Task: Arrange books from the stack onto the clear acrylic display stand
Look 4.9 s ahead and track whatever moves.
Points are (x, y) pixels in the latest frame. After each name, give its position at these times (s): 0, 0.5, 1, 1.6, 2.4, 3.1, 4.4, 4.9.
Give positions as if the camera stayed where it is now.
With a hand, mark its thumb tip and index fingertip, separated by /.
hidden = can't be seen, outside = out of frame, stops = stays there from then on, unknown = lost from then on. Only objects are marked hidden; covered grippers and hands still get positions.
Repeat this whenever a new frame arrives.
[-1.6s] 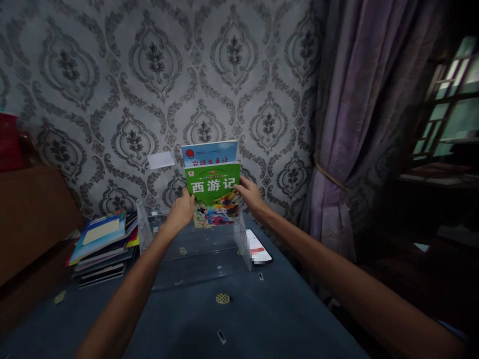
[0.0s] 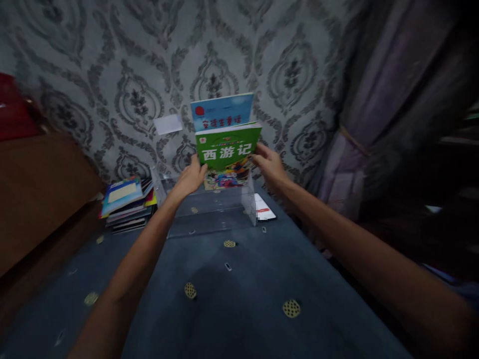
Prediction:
thin blue book with cream text panel: (123, 194) (118, 196) (122, 194) (121, 206) (132, 264) (135, 284) (199, 294) (200, 295)
left hand: (206, 164)/(202, 156) (143, 201)/(143, 192) (130, 202)/(131, 193) (126, 220)/(130, 208) (138, 284)/(140, 256) (141, 252)/(142, 243) (171, 260)/(180, 251) (174, 258)/(180, 250)
right hand: (249, 156)/(242, 143) (245, 221)/(240, 208) (212, 267)/(203, 263) (212, 268)/(204, 268) (212, 270)/(203, 271) (212, 269)/(203, 270) (181, 271)/(169, 261) (199, 260)/(198, 244)

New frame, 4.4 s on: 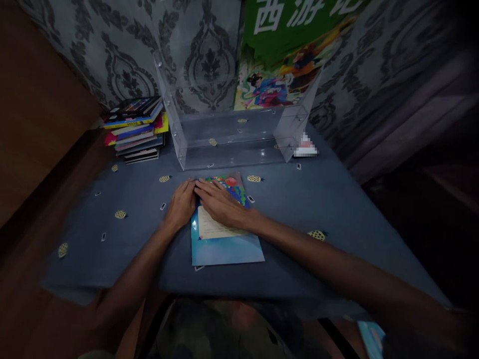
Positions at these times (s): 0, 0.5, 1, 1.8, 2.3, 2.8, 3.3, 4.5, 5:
thin blue book with cream text panel: (223, 219) (223, 221) (222, 217) (216, 209) stops
left hand: (192, 190)/(200, 182) (195, 189)/(200, 182) (195, 186)/(204, 181) (218, 185)/(223, 176) (232, 182)/(239, 174) (234, 184)/(240, 177) (203, 185)/(206, 174) (240, 227)/(248, 220) (243, 244)/(250, 239)
right hand: (203, 200)/(189, 191) (221, 192)/(219, 177) (228, 189)/(215, 177) (233, 186)/(225, 174) (239, 182)/(231, 166) (240, 184)/(231, 169) (235, 185)/(228, 172) (244, 199)/(230, 194) (246, 208)/(233, 204)

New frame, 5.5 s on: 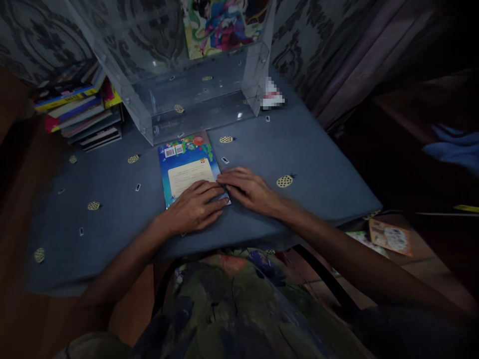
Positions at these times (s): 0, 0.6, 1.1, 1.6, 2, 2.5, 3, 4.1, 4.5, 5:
left hand: (221, 211)/(229, 203) (221, 219)/(225, 207) (196, 225)/(205, 209) (184, 229)/(192, 210) (181, 222)/(189, 209) (164, 170)/(170, 161) (167, 155)/(172, 147) (166, 155)/(172, 147) (166, 155)/(171, 146) (185, 161)/(189, 150)
right hand: (226, 187)/(213, 184) (239, 211)/(222, 206) (238, 212)/(221, 207) (238, 212)/(219, 207) (238, 211)/(219, 207) (196, 222)/(186, 217) (170, 238)/(156, 214) (175, 202)/(166, 180) (198, 153)/(192, 140) (203, 148)/(193, 140)

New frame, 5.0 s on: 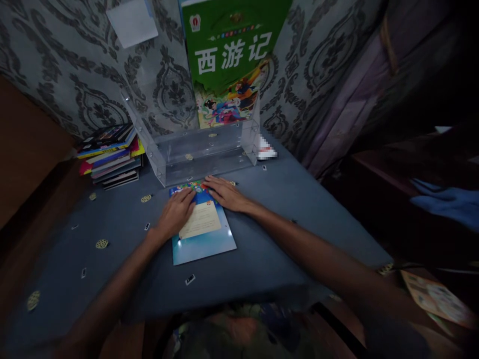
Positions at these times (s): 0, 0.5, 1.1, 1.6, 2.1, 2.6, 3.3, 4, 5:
thin blue book with cream text panel: (200, 219) (199, 219) (198, 221) (198, 219) (197, 218) (195, 213) (189, 213) stops
left hand: (193, 203)/(197, 192) (215, 197)/(214, 182) (216, 205)/(218, 193) (222, 221)/(225, 211) (235, 262)/(232, 227) (229, 249)/(228, 224) (222, 245)/(221, 224) (222, 245)/(222, 224) (218, 245)/(224, 238)
right hand: (209, 192)/(200, 184) (214, 182)/(204, 175) (216, 188)/(204, 182) (219, 196)/(207, 191) (221, 203)/(209, 200) (219, 205)/(207, 203) (217, 214)/(204, 209) (217, 212)/(204, 211) (223, 228)/(208, 227)

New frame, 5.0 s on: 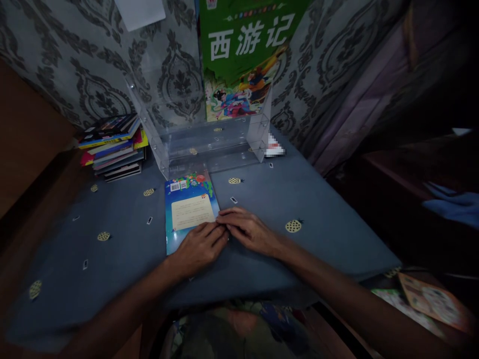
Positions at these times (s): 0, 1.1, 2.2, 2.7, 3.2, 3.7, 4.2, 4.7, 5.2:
left hand: (223, 241)/(228, 234) (220, 236)/(222, 228) (214, 217)/(217, 210) (209, 191)/(212, 185) (209, 186)/(211, 177) (199, 182)/(209, 172) (193, 188)/(199, 179) (171, 190)/(177, 184) (172, 191)/(176, 185)
right hand: (228, 225)/(213, 223) (228, 222)/(215, 221) (230, 224)/(216, 223) (230, 223)/(217, 223) (230, 224)/(217, 224) (210, 193)/(200, 187) (208, 185)/(198, 180) stops

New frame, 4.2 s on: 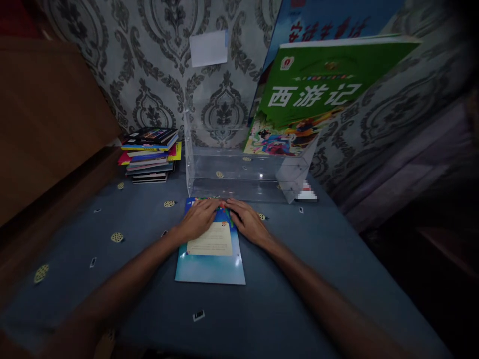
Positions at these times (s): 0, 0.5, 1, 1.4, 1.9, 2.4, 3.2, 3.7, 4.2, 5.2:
left hand: (214, 212)/(222, 204) (192, 207)/(198, 203) (192, 208)/(197, 203) (191, 209)/(198, 203) (191, 209)/(197, 204) (191, 209)/(197, 202) (190, 210)/(197, 203) (200, 212)/(212, 205) (225, 213)/(233, 207) (225, 212)/(233, 207)
right hand: (230, 213)/(220, 205) (231, 213)/(223, 203) (230, 214)/(223, 203) (228, 215)/(222, 205) (229, 216)/(223, 205) (229, 216)/(223, 206) (229, 217)/(222, 205) (229, 218)/(223, 205) (232, 215)/(230, 194) (234, 216)/(230, 197)

